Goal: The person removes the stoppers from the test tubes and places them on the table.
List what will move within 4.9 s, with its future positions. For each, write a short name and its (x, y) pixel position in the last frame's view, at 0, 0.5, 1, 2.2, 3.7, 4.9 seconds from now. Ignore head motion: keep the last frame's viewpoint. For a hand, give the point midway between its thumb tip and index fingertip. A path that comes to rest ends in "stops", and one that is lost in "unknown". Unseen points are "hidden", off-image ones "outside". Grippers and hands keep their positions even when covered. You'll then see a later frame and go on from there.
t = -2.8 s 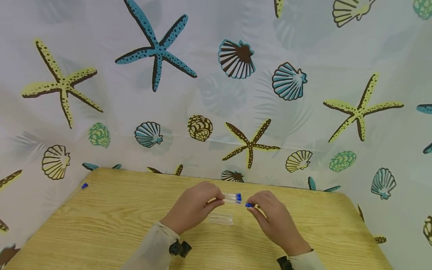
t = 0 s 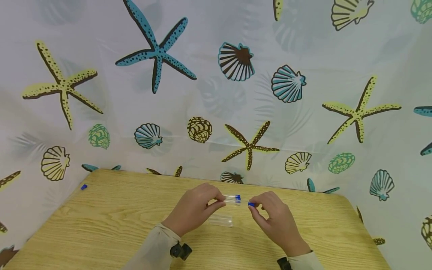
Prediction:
clear test tube: (230, 202) (226, 199) (218, 200) (217, 209) (220, 215) (220, 212)
blue stopper: (252, 204) (257, 202) (269, 198) (275, 212) (275, 218) (274, 218)
left hand: (213, 196) (211, 195) (204, 196) (199, 202) (202, 205) (202, 204)
right hand: (235, 197) (240, 195) (249, 191) (257, 205) (259, 209) (258, 205)

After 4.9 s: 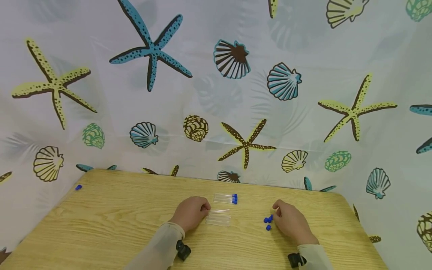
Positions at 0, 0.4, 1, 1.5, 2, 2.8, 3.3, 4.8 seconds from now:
blue stopper: (235, 202) (235, 202) (235, 202) (235, 202) (235, 202) (235, 202) (235, 202) (244, 200)
left hand: (199, 203) (199, 204) (199, 205) (199, 204) (199, 202) (203, 193) stops

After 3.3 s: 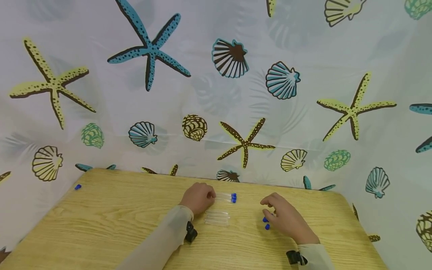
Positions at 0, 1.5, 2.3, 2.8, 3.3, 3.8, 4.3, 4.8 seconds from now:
blue stopper: (234, 201) (243, 199) (248, 203) stops
right hand: (245, 200) (233, 194) (232, 197) stops

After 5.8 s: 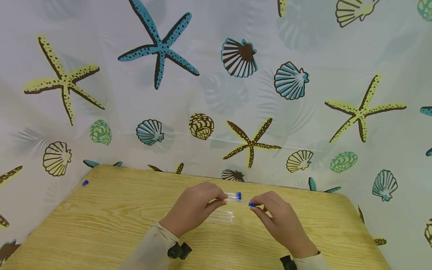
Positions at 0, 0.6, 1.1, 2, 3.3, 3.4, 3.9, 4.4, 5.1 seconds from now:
clear test tube: (233, 201) (233, 200) (233, 200) (223, 199) (221, 209) stops
blue stopper: (252, 205) (254, 202) (254, 204) (276, 201) (279, 219) (279, 219) (279, 218) hidden hidden
left hand: (214, 195) (216, 195) (216, 195) (206, 194) (202, 200) (202, 199) (202, 199) (202, 201) (201, 198)
right hand: (236, 198) (237, 196) (237, 198) (257, 196) (262, 211) stops

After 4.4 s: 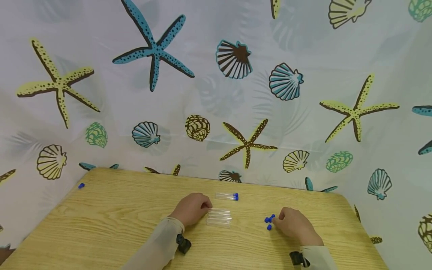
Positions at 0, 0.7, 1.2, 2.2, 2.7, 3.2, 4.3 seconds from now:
left hand: (200, 202) (200, 198) (193, 185) (198, 189) (207, 190) stops
right hand: (259, 212) (260, 211) (257, 196) (251, 197) (249, 198) (246, 201) (244, 199)

